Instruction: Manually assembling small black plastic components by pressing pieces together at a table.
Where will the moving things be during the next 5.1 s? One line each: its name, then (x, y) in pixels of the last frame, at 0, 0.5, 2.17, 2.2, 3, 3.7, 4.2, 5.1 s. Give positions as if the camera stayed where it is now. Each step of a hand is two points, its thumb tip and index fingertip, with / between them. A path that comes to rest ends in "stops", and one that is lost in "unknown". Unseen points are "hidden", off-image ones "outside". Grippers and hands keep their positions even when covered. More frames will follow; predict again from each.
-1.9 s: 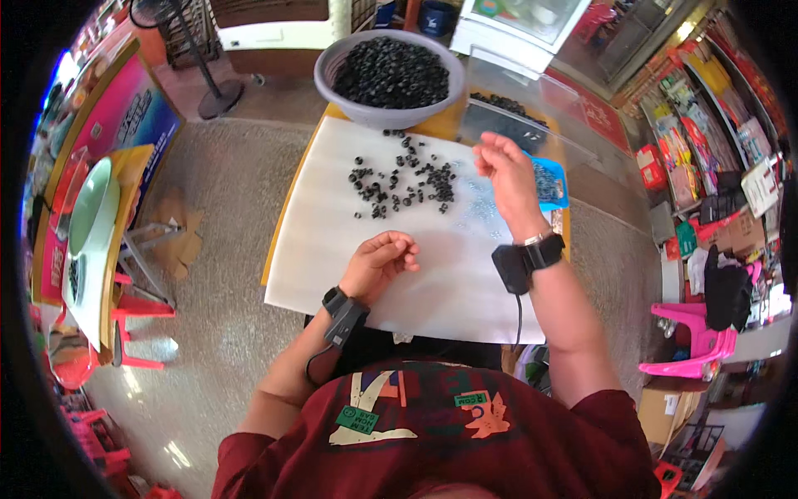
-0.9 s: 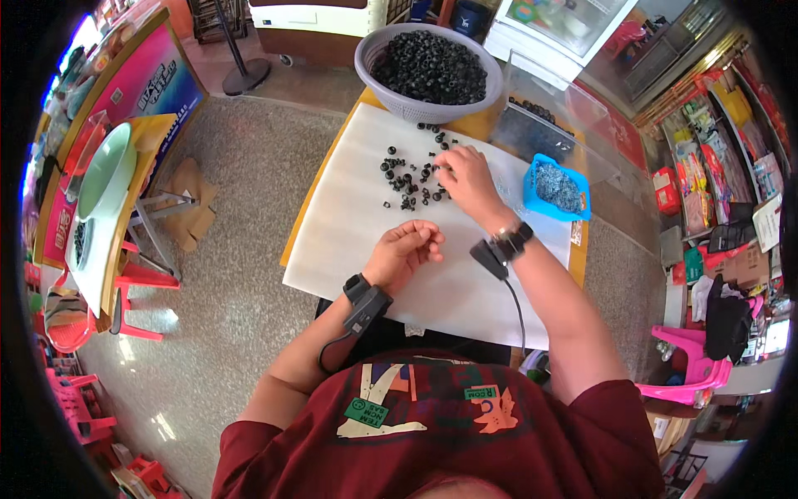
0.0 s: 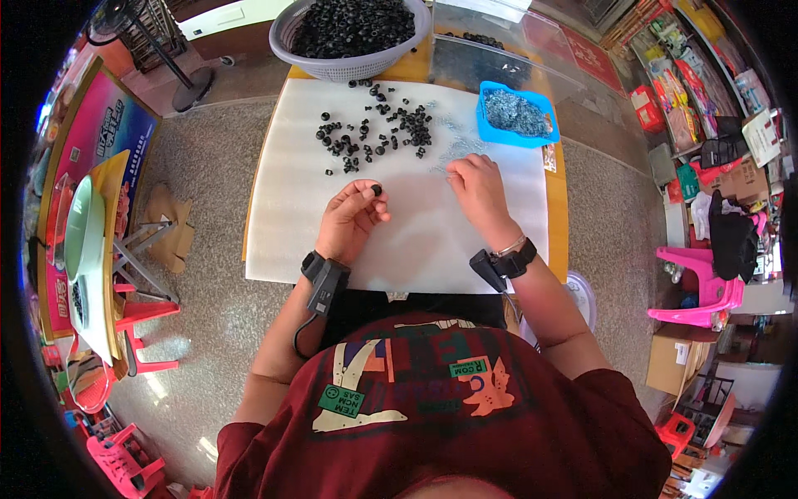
black plastic cap: (377, 190) (379, 186) (372, 185) (374, 186) (384, 216) (372, 190) (383, 195) (385, 198)
small black plastic plug: (328, 172) (328, 172) (328, 172) (328, 172) (328, 172) (372, 167) (383, 193) hidden
left hand: (368, 189)/(377, 188) (368, 186)/(380, 180) (362, 186)/(375, 178) (362, 186)/(376, 178) (371, 210)/(388, 207) (361, 191)/(375, 182) (375, 196)/(386, 186) (387, 203)/(402, 200)
right hand: (456, 174)/(455, 170) (409, 175)/(404, 168) (445, 202)/(452, 180) (444, 198)/(450, 181) (343, 162)/(341, 158) (385, 168)/(378, 161) (396, 195)/(386, 184) (402, 210)/(399, 204)

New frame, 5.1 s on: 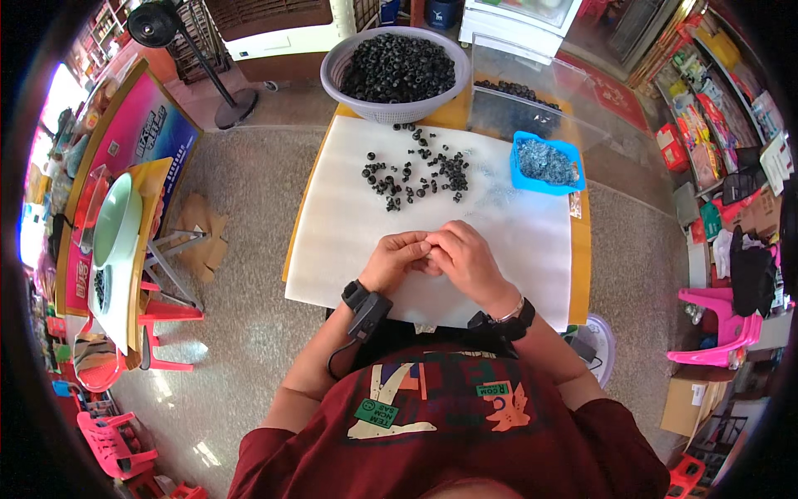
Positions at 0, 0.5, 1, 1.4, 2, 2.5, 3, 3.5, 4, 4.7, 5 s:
black plastic cap: (423, 237) (424, 238) (439, 224) (452, 212) hidden hidden hidden hidden hidden hidden hidden
black plastic cap: (423, 142) (423, 142) (423, 142) (423, 142) (423, 142) (420, 135) (421, 224) (424, 232) (427, 233) (417, 229) (420, 230)
left hand: (425, 241)/(438, 239) (415, 234)/(429, 233) (423, 232)/(435, 230) (417, 235)/(430, 224) (416, 229)/(429, 222) (417, 232)/(431, 225) (410, 222)/(421, 216) (417, 230)/(425, 228) (419, 231)/(426, 228) (409, 227)/(420, 221) (412, 229)/(423, 223)
right hand: (438, 249)/(435, 243) (438, 251)/(439, 245) (437, 248)/(436, 238) (456, 215)/(457, 206) (457, 154)/(455, 153) (427, 144)/(432, 143) (426, 227)/(418, 219) (434, 234)/(436, 229) (433, 235)/(441, 231) (487, 218)/(489, 216) (484, 220)/(482, 216)

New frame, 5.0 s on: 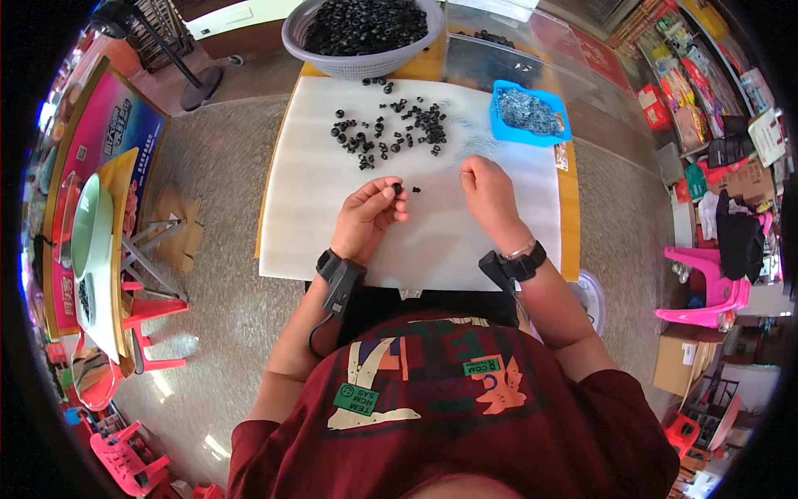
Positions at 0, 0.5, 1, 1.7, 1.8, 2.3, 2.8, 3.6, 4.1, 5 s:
black plastic cap: (397, 188) (398, 193) (392, 186) (397, 190) (397, 190) (401, 192) (402, 195) (414, 186) hidden hidden
black plastic cap: (394, 147) (394, 147) (394, 147) (394, 147) (394, 147) (394, 147) (394, 147) (394, 147) (394, 147) (392, 182)
right hand: (465, 174)/(463, 170) (410, 187)/(410, 181) (438, 175)/(436, 170) (413, 181)/(406, 175) (412, 184)/(405, 177) (415, 192)/(410, 185) (418, 200)/(412, 189) (420, 190)/(418, 181) (451, 106)/(446, 97) (403, 188)/(396, 176)

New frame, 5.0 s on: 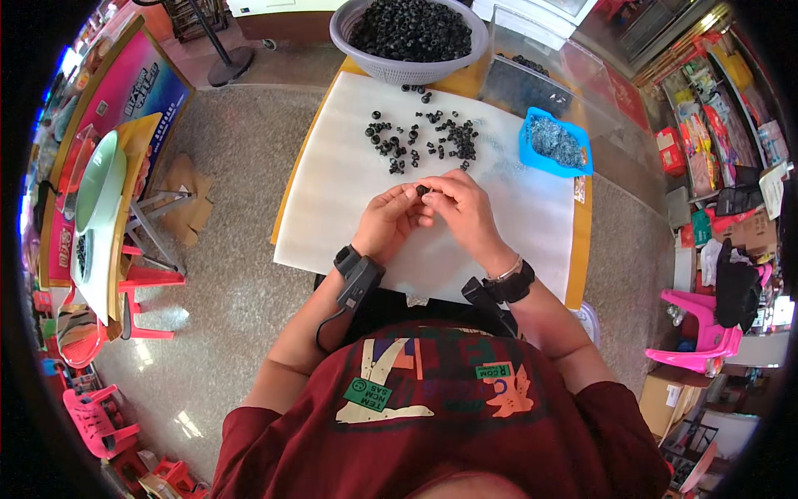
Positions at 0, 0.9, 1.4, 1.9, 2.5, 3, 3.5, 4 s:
left hand: (411, 191)/(426, 189) (412, 196)/(419, 189) (413, 196)/(423, 191) (422, 203)/(433, 198) (419, 196)/(430, 193) (409, 191)/(420, 186) (410, 190)/(421, 185) (423, 204)/(433, 201)
right hand: (430, 198)/(425, 186) (523, 211)/(527, 211) (499, 210)/(499, 205) (441, 202)/(440, 199) (441, 212)/(436, 197) (421, 162)/(417, 160) (434, 177)/(429, 174) (441, 206)/(438, 199)

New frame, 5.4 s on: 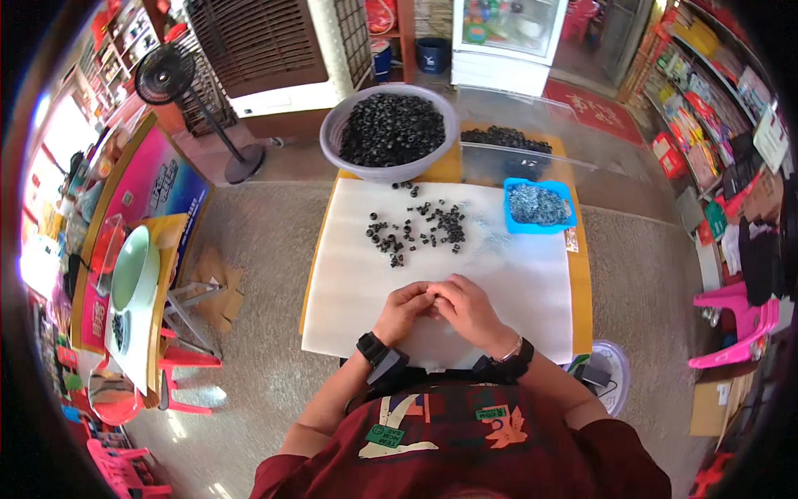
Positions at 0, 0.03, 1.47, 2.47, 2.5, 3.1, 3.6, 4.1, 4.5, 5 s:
black plastic cap: (413, 193) (413, 193) (413, 193) hidden hidden (412, 259) (416, 281) stops
left hand: (430, 294)/(441, 288) (429, 293)/(440, 288) (430, 292)/(442, 282) (407, 281)/(423, 274) (407, 280)/(423, 274) (403, 276)/(417, 269) (409, 282)/(417, 272) (409, 283)/(416, 275) (413, 284)/(422, 277) (415, 284)/(423, 277)
right hand: (442, 300)/(436, 291) (441, 300)/(436, 291) (446, 296)/(443, 288) (417, 194)/(423, 194) (416, 193)/(423, 193) (418, 262)/(414, 252) (434, 287)/(427, 270) (471, 259)/(469, 256) (463, 259)/(460, 257) (430, 281)/(428, 277)

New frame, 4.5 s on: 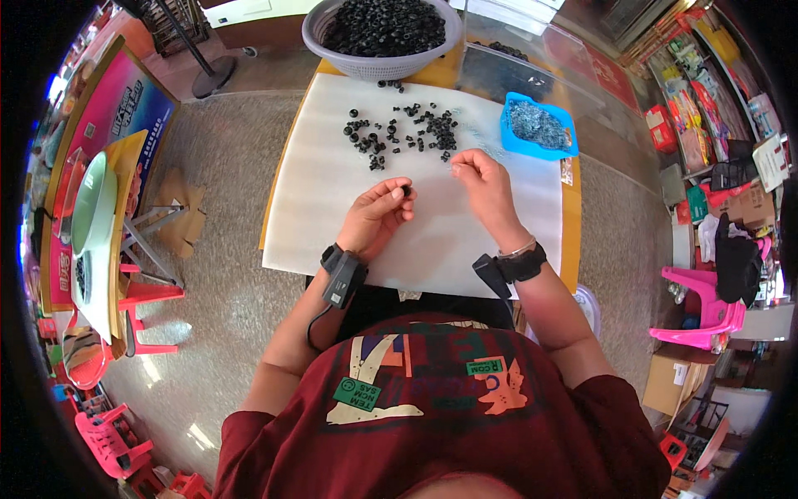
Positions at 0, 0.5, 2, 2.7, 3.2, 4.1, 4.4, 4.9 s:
small black plastic plug: hidden hidden (425, 170) (411, 188) hidden hidden hidden hidden
left hand: (397, 189)/(407, 183) (398, 191)/(408, 184) (402, 195)/(413, 189) (401, 192)/(410, 186) (404, 194)/(414, 190) (415, 200)/(426, 197) (410, 197)/(422, 196) (408, 198)/(423, 193)
right hand: (455, 168)/(452, 166) (417, 188)/(415, 183) (428, 172)/(429, 168) (417, 194)/(418, 187) (423, 196)/(415, 187) (427, 206)/(424, 196) stops

